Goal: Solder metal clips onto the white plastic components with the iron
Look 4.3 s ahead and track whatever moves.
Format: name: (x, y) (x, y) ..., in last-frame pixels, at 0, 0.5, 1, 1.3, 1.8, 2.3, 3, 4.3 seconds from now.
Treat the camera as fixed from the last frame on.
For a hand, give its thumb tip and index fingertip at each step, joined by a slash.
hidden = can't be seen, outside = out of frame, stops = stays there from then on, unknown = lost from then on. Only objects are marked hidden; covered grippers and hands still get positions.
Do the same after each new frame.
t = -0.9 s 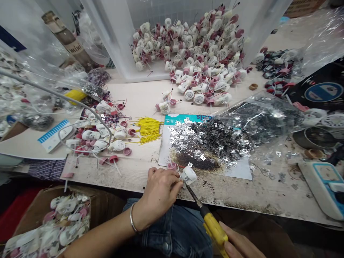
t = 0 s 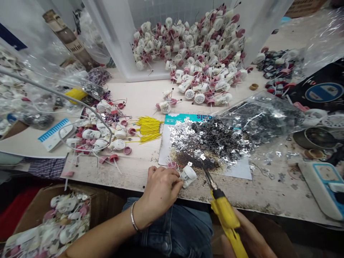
yellow soldering iron: hidden (206, 194) (201, 183) (203, 184) (211, 188) (209, 183) (213, 181) (206, 186)
white plastic component with pink cap: (168, 100) (168, 100) (168, 100) (168, 100) (165, 98) (179, 154) (147, 83) (191, 175)
left hand: (181, 181)/(181, 187) (189, 197)/(182, 174) unknown

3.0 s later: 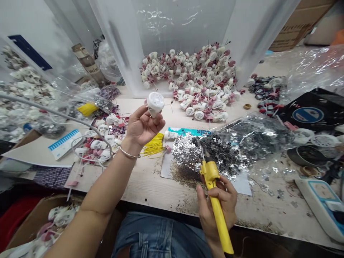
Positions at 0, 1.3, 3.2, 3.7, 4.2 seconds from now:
yellow soldering iron: (214, 195) (207, 200) hidden hidden (238, 229)
white plastic component with pink cap: (155, 104) (192, 189) (195, 184) stops
left hand: (153, 106)/(160, 106) (173, 187)/(173, 187) (187, 189)/(184, 197) (187, 190)/(185, 197) (191, 187)/(187, 181)

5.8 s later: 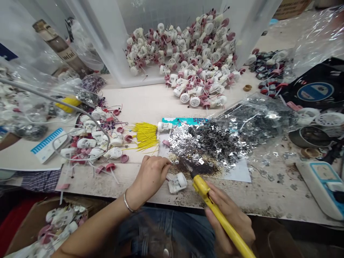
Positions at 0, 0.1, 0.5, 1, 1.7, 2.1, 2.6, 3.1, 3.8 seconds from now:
yellow soldering iron: (211, 205) (210, 204) (206, 202) (208, 204) (211, 199) (197, 196) (217, 200) (250, 207) (252, 227)
white plastic component with pink cap: (177, 183) (177, 182) (175, 182) (175, 182) (174, 181) (180, 184) (189, 190) stops
left hand: (169, 166)/(170, 167) (168, 163)/(169, 165) (168, 162)/(168, 165) (169, 160)/(169, 165) (170, 159)/(170, 165) (173, 167)/(173, 172) (150, 149)/(150, 152) (178, 161)/(183, 162) (202, 169)/(199, 175)

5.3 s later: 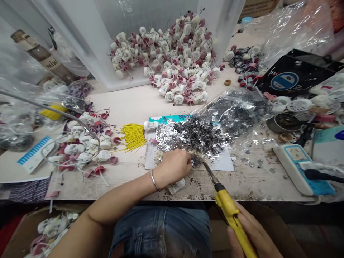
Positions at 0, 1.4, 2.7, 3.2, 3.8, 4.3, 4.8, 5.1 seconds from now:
yellow soldering iron: (230, 211) (187, 189) hidden hidden (201, 206) (191, 196) (186, 184) (190, 189)
white plastic component with pink cap: (176, 186) (173, 180) (176, 178) (175, 176) (175, 177) (169, 187) hidden hidden
left hand: (186, 163)/(185, 168) (163, 182)/(167, 184) (168, 186)/(170, 191) (168, 184)/(169, 191) (168, 185)/(169, 191) (167, 202)/(167, 179) (73, 220)/(70, 217) (146, 141)/(148, 135)
right hand: (228, 223)/(235, 215) (170, 185)/(176, 190) unknown

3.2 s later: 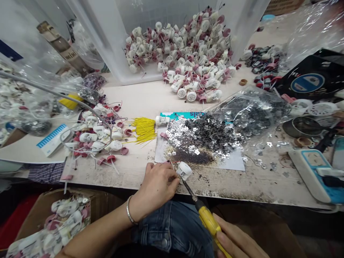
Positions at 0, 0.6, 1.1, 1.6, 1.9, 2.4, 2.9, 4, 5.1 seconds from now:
yellow soldering iron: hidden (212, 200) (202, 190) (198, 178) (202, 183) (214, 185) (204, 185) (192, 185) hidden
white plastic component with pink cap: (184, 171) (183, 172) (178, 181) hidden hidden hidden hidden hidden hidden
white plastic component with pink cap: (162, 121) (162, 121) (162, 121) (162, 121) (162, 121) (162, 121) (165, 166) (171, 165) (174, 165)
left hand: (177, 178)/(178, 184) (178, 178)/(177, 184) (177, 193)/(178, 172) (88, 200)/(85, 198) (159, 134)/(160, 129) (154, 125)/(163, 116) (158, 162)/(174, 154) (173, 181)/(177, 181) (167, 173)/(168, 176)

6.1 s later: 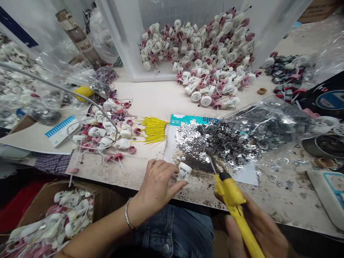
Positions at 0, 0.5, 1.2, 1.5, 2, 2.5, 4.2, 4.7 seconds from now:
yellow soldering iron: (234, 204) (206, 189) (209, 197) (209, 196) (195, 182) (228, 180) hidden hidden
white plastic component with pink cap: (184, 172) (179, 177) (178, 173) (178, 174) (179, 174) (184, 184) stops
left hand: (184, 183)/(179, 175) (172, 164)/(174, 165) (175, 156)/(174, 161) (175, 155)/(174, 161) (176, 158)/(176, 163) (174, 161)/(174, 163) (194, 163)/(190, 170) (194, 163)/(191, 170)
right hand: (226, 216)/(231, 206) (196, 183)/(196, 181) (211, 202)/(206, 187) (211, 201)/(208, 186) (186, 178)/(187, 181) (220, 180)/(217, 173) unknown

